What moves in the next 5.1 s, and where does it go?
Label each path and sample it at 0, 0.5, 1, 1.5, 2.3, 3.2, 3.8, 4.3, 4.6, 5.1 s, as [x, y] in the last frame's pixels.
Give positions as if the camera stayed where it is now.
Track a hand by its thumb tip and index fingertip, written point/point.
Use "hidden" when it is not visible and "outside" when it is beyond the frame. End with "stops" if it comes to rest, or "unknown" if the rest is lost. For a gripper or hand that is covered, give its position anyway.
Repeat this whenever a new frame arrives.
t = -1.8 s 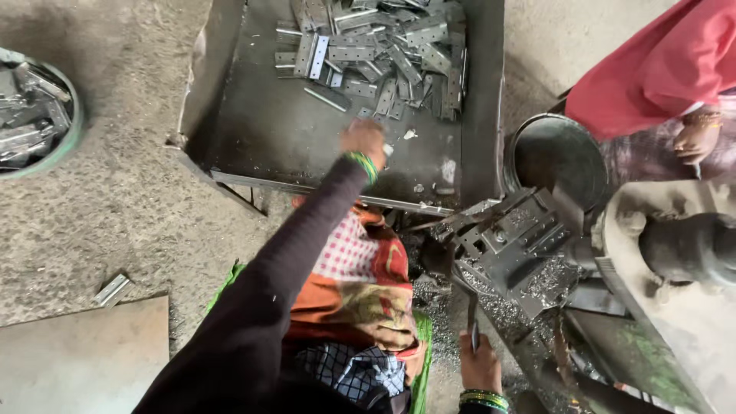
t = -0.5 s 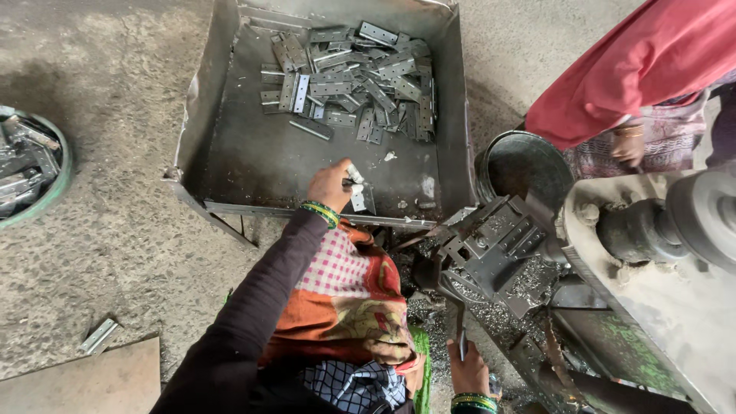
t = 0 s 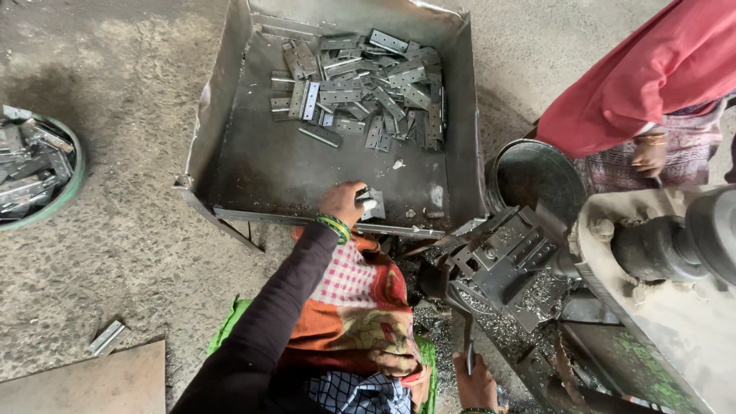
steel hinge with holes: [371, 205] [408, 214] [490, 276] [500, 270] [508, 273] [521, 261] [526, 254] stops
bent metal lever handle: [469, 342] [465, 342] [463, 349] [462, 351] [451, 350] [465, 350] [459, 345] [459, 346] [448, 349] [445, 351]
left hand: [370, 204]/[363, 185] [403, 215]/[407, 199] [480, 322]/[491, 292] [485, 297]/[495, 273] [489, 295]/[501, 274] [493, 289]/[509, 268] [499, 275]/[517, 258] [500, 275]/[516, 257] [499, 274]/[517, 258] [497, 279]/[510, 263]
right hand: [456, 354]/[466, 360] [454, 354]/[464, 356] [455, 359]/[461, 364] [453, 358]/[466, 357] [439, 363]/[444, 362] [457, 363]/[461, 361] [452, 362]/[456, 371] [451, 365]/[458, 369] [433, 361]/[440, 370] [434, 365]/[443, 361]

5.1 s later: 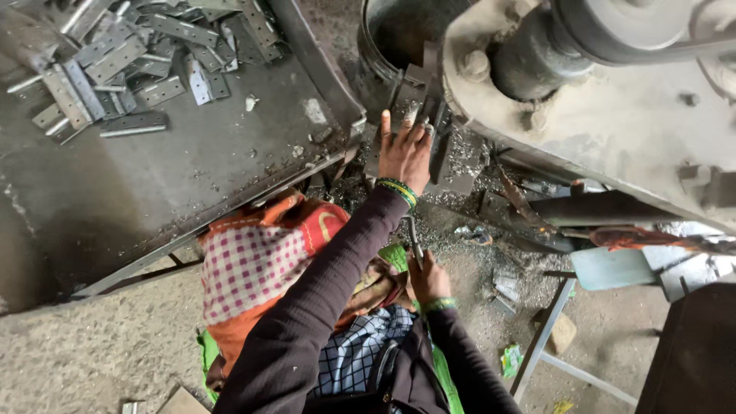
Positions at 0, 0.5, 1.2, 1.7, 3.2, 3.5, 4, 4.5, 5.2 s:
steel hinge with holes: [429, 114] [430, 119] [430, 117] [431, 105] [426, 150] [427, 150] [425, 149] [429, 147] [426, 163]
bent metal lever handle: [415, 244] [421, 235] [417, 235] [423, 232] [420, 241] [425, 235] stops
left hand: [420, 157]/[424, 132] [417, 150]/[420, 136] [418, 152]/[425, 131] [425, 138]/[427, 123] [406, 191]/[426, 168] [411, 195]/[424, 159] [404, 193]/[412, 170] [427, 176]/[420, 144] [425, 210]/[417, 163]
right hand: [412, 262]/[418, 253] [420, 252]/[432, 252] [416, 259]/[423, 248] [423, 253]/[429, 253] [414, 259]/[428, 252] [415, 254]/[435, 242] stops

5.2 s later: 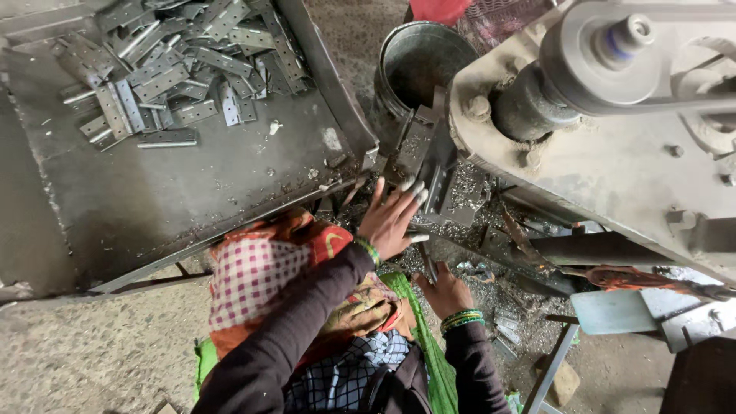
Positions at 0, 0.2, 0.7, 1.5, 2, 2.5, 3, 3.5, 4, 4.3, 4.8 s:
steel hinge with holes: [430, 190] [426, 201] [432, 183] [425, 176] [430, 171] [431, 173] [429, 179] [429, 165] [434, 156] [435, 152] [437, 150]
bent metal lever handle: [427, 262] [427, 262] [428, 272] [431, 263] [428, 263] [418, 268] [418, 275] [425, 264] [428, 263] [418, 269] [415, 274]
left hand: [427, 235]/[422, 189] [407, 219]/[416, 208] [440, 200]/[436, 178] [432, 208]/[430, 179] [434, 205]/[427, 179] [421, 209]/[423, 181] [418, 210]/[419, 185] [421, 204]/[422, 180] [424, 192]/[428, 169] [423, 190]/[427, 170] [424, 190]/[429, 163]
right hand: [419, 276]/[436, 272] [416, 277]/[437, 270] [417, 280]/[433, 273] [421, 274]/[434, 259] [417, 276]/[433, 271] [413, 282]/[425, 283] [412, 281]/[427, 271] [420, 283]/[430, 283] [425, 279]/[434, 280] [410, 283]/[418, 283] [411, 283]/[427, 276]

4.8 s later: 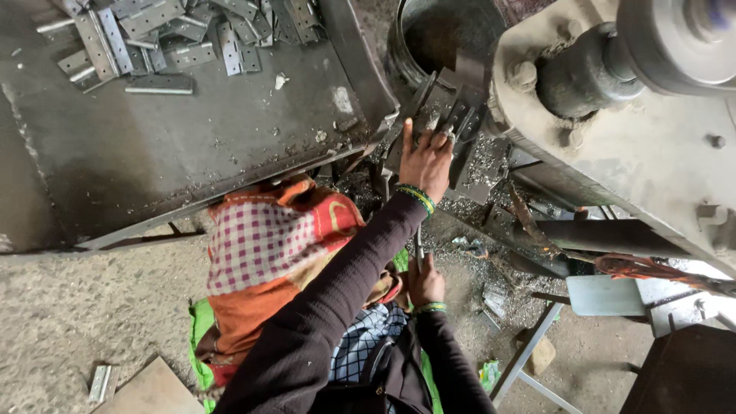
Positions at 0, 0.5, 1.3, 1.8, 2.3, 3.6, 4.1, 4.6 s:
steel hinge with holes: [238, 51] [238, 51] [238, 51] [238, 51] [250, 75] [347, 152] [438, 166] [447, 145]
bent metal lever handle: [419, 250] [426, 240] [433, 241] [434, 233] [431, 235] [430, 245] [431, 247] [418, 246]
left hand: [440, 164]/[448, 135] [449, 149]/[454, 129] [444, 178]/[451, 143] [261, 84]/[245, 64] [258, 102]/[231, 62] [321, 160]/[348, 138] [439, 207]/[447, 173] [437, 187]/[447, 150]
right hand: [414, 258]/[430, 252] [415, 258]/[425, 245] [428, 253]/[437, 251] [427, 250]/[437, 242] [423, 250]/[433, 246] [423, 258]/[433, 251] [420, 258]/[437, 252] [413, 260]/[424, 262]

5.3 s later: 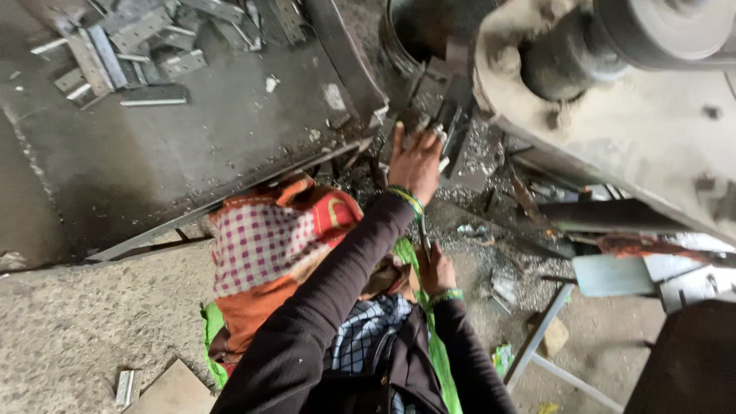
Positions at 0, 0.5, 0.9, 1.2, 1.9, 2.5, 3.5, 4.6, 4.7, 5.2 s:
steel hinge with holes: [446, 127] [447, 122] [454, 114] [454, 109] [456, 101] [456, 100] [445, 151] [445, 136] [445, 130] [446, 124]
left hand: [431, 164]/[439, 139] [427, 162]/[433, 144] [438, 148]/[439, 128] [437, 144]/[440, 127] [441, 130]/[446, 114] [443, 126]/[455, 102] [456, 188]/[456, 164] [430, 162]/[440, 137] stops
right hand: [415, 253]/[418, 243] [415, 251]/[429, 251] [427, 247]/[434, 252] [416, 253]/[419, 250] [434, 249]/[440, 250] [425, 251]/[427, 244] [428, 246]/[441, 245] [428, 248]/[431, 242] [422, 248]/[428, 247] [430, 247]/[432, 236]

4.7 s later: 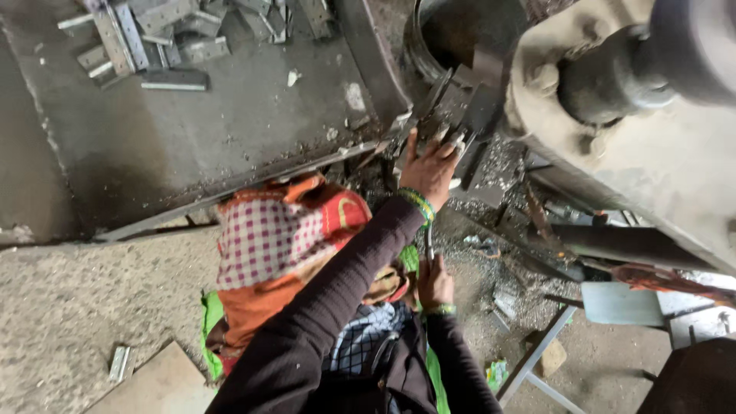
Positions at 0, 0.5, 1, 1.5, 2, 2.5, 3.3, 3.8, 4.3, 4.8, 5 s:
steel hinge with holes: [463, 143] [465, 137] [467, 135] [470, 127] [472, 126] [475, 121] [479, 122] hidden hidden hidden hidden
folded steel hinge: [175, 80] [175, 80] [175, 80] [175, 80] [175, 80] [175, 80] [175, 80] [175, 80] [164, 83] [195, 120] [204, 140]
bent metal lever handle: [429, 245] [437, 241] [442, 241] [440, 241] [434, 247] [428, 247] [439, 246] [448, 234] [448, 230] [444, 272] [442, 268]
left hand: [441, 174]/[456, 151] [443, 175]/[457, 147] [447, 174]/[459, 148] [447, 166]/[461, 140] [452, 160]/[464, 135] [453, 159]/[462, 133] [455, 162]/[457, 149] [431, 168]/[441, 146] [189, 77]/[185, 62] [199, 128]/[176, 108] [211, 151]/[204, 136]
right hand: [426, 259]/[433, 258] [436, 259]/[438, 248] [443, 255]/[447, 255] [438, 256]/[445, 261] [428, 257]/[437, 260] [419, 259]/[431, 256] [433, 256]/[441, 258] [440, 249]/[454, 245] [439, 243]/[448, 239] [451, 253]/[429, 254] [455, 248]/[428, 252]

